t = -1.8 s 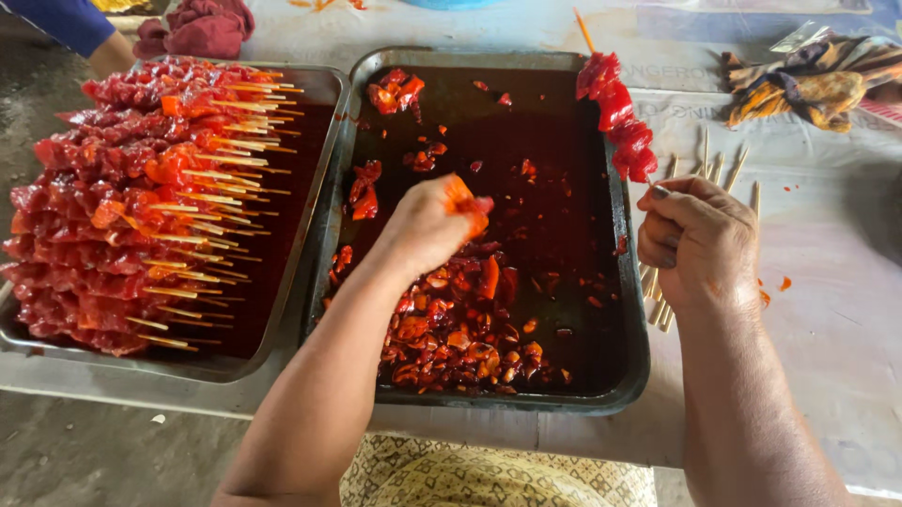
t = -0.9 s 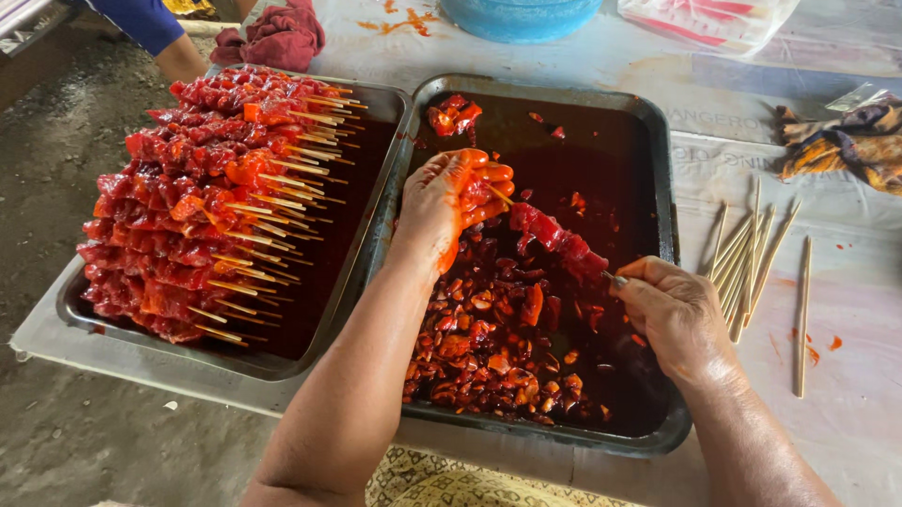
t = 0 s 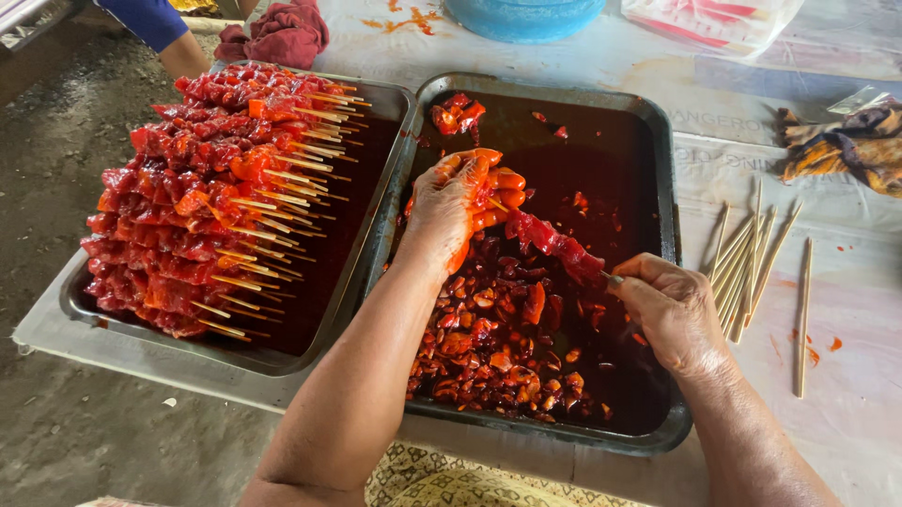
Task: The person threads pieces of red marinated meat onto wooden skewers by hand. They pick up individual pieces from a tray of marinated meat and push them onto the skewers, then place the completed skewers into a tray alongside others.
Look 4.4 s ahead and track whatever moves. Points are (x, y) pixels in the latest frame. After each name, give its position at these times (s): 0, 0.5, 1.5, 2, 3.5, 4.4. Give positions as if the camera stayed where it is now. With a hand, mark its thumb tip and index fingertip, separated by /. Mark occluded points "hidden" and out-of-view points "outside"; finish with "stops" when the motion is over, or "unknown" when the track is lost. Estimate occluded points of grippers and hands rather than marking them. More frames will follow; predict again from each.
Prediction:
wooden skewer with red meat: (552, 244) (548, 241) (549, 225) (546, 240) (541, 232) (686, 152)
red marinated meat piece: (486, 193) (487, 189) (487, 171) (496, 186) (528, 210) (670, 115)
left hand: (480, 156)/(495, 158) (472, 150)/(492, 154) (453, 125)/(492, 129) (474, 148)/(494, 151) (509, 170)/(532, 188) (521, 282)/(547, 277)
right hand: (619, 280)/(610, 285) (612, 281)/(605, 280) (615, 278)/(605, 283) (606, 287)/(596, 292) (586, 287)/(583, 291) (720, 233)/(717, 235)

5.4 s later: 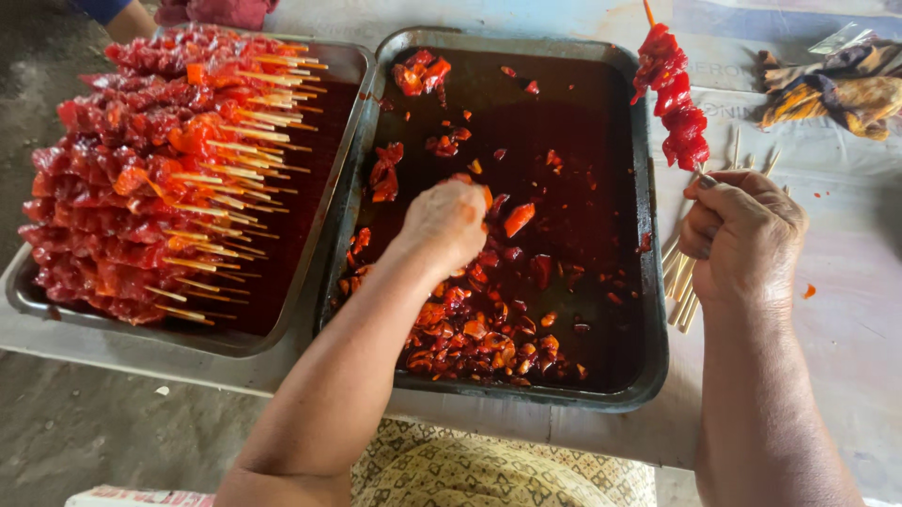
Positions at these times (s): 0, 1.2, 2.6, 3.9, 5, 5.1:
wooden skewer with red meat: (674, 99) (682, 97) (668, 100) (674, 98) (649, 108) (650, 107)
red marinated meat piece: (657, 58) (666, 58) (650, 66) (657, 62) (631, 71) (632, 70)
left hand: (469, 222)/(474, 215) (436, 73)/(450, 53) (532, 274)/(540, 271) (476, 205)/(484, 200) (521, 185)/(522, 179) (519, 188)/(519, 182)

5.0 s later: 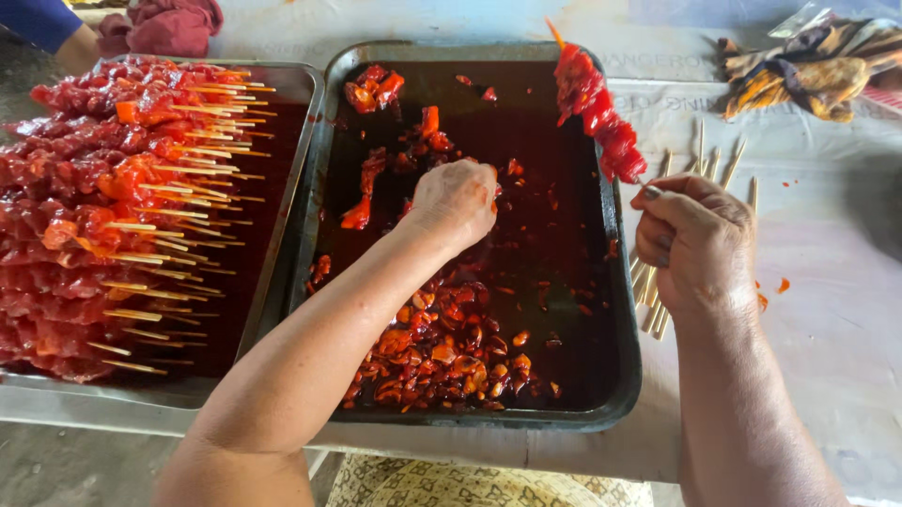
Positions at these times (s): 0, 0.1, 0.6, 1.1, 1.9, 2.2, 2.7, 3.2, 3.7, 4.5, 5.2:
wooden skewer with red meat: (598, 115) (598, 114) (605, 112) (607, 111) (612, 110) (612, 110) (610, 109) (608, 108) (613, 106) (612, 111) (605, 110)
red marinated meat piece: (575, 79) (576, 78) (584, 76) (586, 75) (591, 74) (592, 74) (590, 72) (587, 71) (593, 70) (592, 74) (583, 74)
long red meat strip: (365, 189) (365, 189) (361, 197) (356, 206) (362, 185) (369, 182) (417, 90) (447, 92) stops
left hand: (484, 199)/(485, 193) (482, 202)/(481, 196) (443, 97)/(439, 84) (371, 160)/(372, 158) (355, 195)/(361, 182) (359, 196)/(367, 186) (416, 98)/(405, 88) (367, 160)/(367, 154) (355, 177)/(361, 173) (411, 92)/(399, 82) (403, 121)/(407, 121)

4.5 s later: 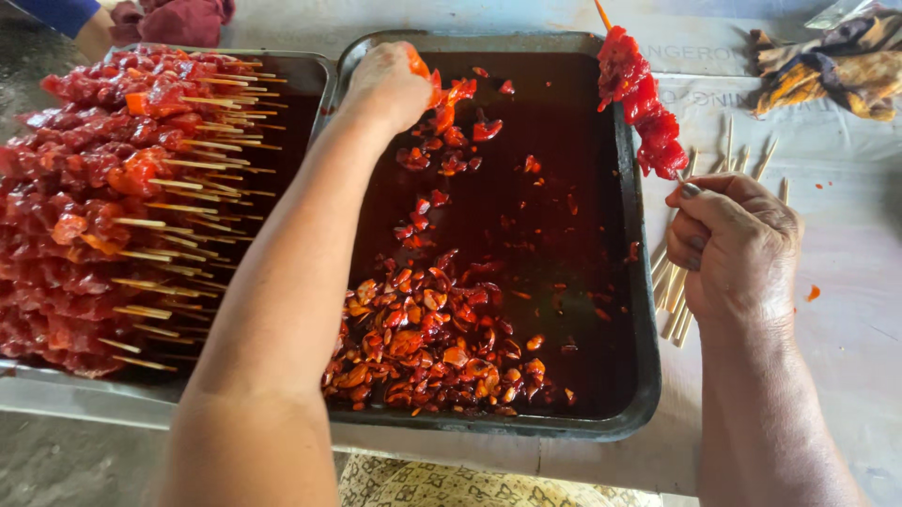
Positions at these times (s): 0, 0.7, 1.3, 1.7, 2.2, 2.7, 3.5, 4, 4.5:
left hand: (423, 82)/(411, 71) (415, 112)/(418, 113) (432, 138)/(445, 125) (442, 146)/(446, 149) (470, 135)/(474, 131) (419, 92)/(426, 71) (415, 184)/(424, 183) (403, 205)/(411, 201) (378, 210)/(380, 208)

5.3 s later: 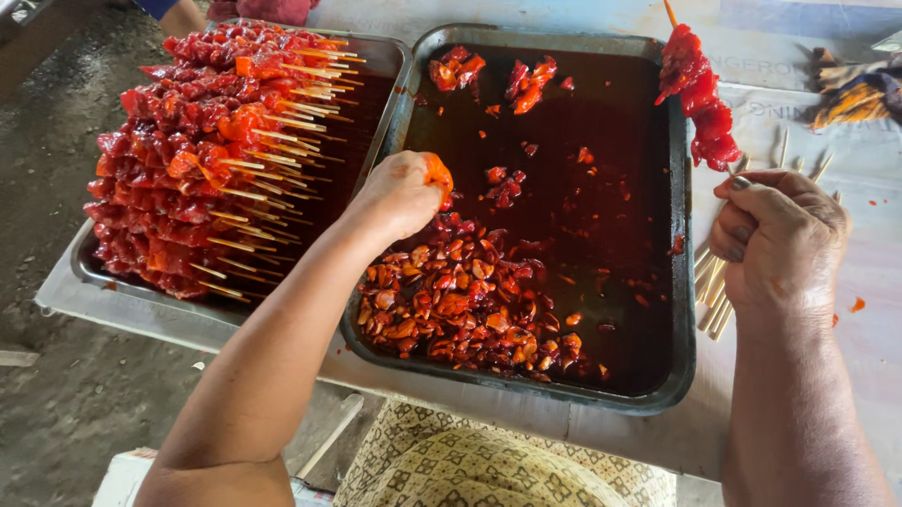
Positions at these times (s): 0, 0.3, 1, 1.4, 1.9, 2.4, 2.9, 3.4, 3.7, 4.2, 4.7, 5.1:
wooden skewer with red meat: (699, 96) (688, 102) (654, 113) (604, 140) (563, 178) (559, 188) (558, 193) (553, 198) (546, 202) (552, 192) stops
red marinated meat piece: (681, 59) (667, 68) (633, 80) (581, 111) (530, 158) (524, 173) (526, 177) (522, 182) (517, 187) (524, 174) (515, 172) (517, 177)
small red meat scrap: (441, 194) (436, 208) (464, 214) (485, 159) (481, 140) (478, 141) (487, 148) (494, 152) (485, 158) (492, 146) (462, 123) (478, 139)
left hand: (434, 188)/(442, 184) (433, 195)/(447, 193) (464, 224)/(459, 214) (487, 139)/(491, 120) (465, 119)/(478, 114) (461, 117)/(475, 111) (467, 124)/(482, 120) (468, 123)/(488, 120) (459, 122)/(483, 129) (473, 125)/(490, 112) (449, 116)/(454, 99) (464, 120)/(476, 113)
right hand: (742, 191)/(735, 191) (734, 195)/(728, 194) (712, 201)/(701, 199) (681, 216)/(671, 211) (643, 226)/(637, 229) (634, 232)/(629, 234) (635, 232)/(628, 233) (620, 237)/(614, 242) stops

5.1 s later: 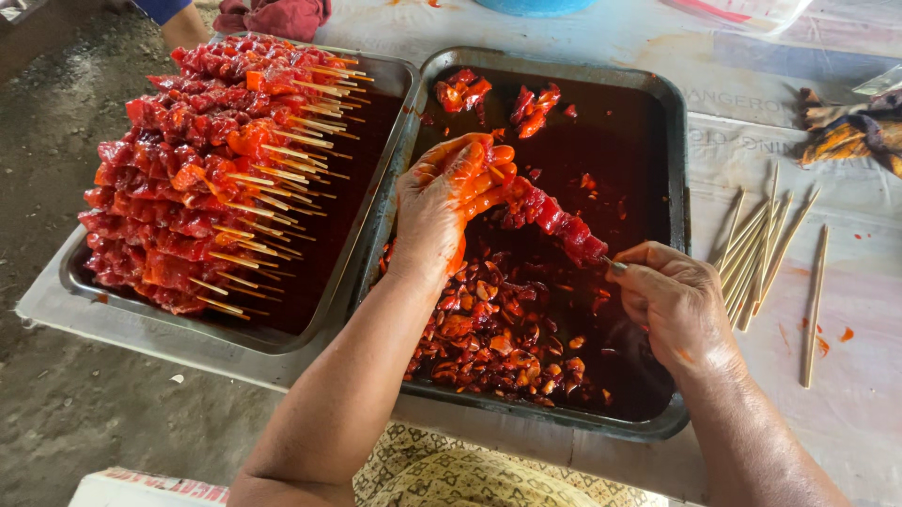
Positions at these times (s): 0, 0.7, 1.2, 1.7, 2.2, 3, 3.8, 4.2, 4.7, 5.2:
wooden skewer with red meat: (551, 220) (548, 220) (550, 220) (544, 222) (558, 216) (550, 234) (621, 200) (639, 191) (667, 162) (683, 151)
red marinated meat piece: (521, 201) (517, 201) (521, 200) (514, 202) (524, 188) (503, 210) (452, 194) (463, 242) hidden hidden
left hand: (475, 146)/(485, 139) (467, 144)/(470, 140) (470, 147)/(480, 139) (479, 153)/(485, 140) (498, 176)/(514, 166) (509, 198)/(507, 188) (449, 151)/(459, 159) (483, 205)/(477, 218) (501, 125)/(498, 110) (558, 143)/(560, 133)
right hand: (620, 266)/(614, 270) (620, 269)/(614, 271) (620, 268)/(614, 269) (619, 269)/(612, 271) (628, 266)/(624, 266) (624, 269)/(615, 273) (708, 252)/(694, 246) (708, 243)/(700, 242) (729, 236)/(721, 227) (734, 225)/(725, 220)

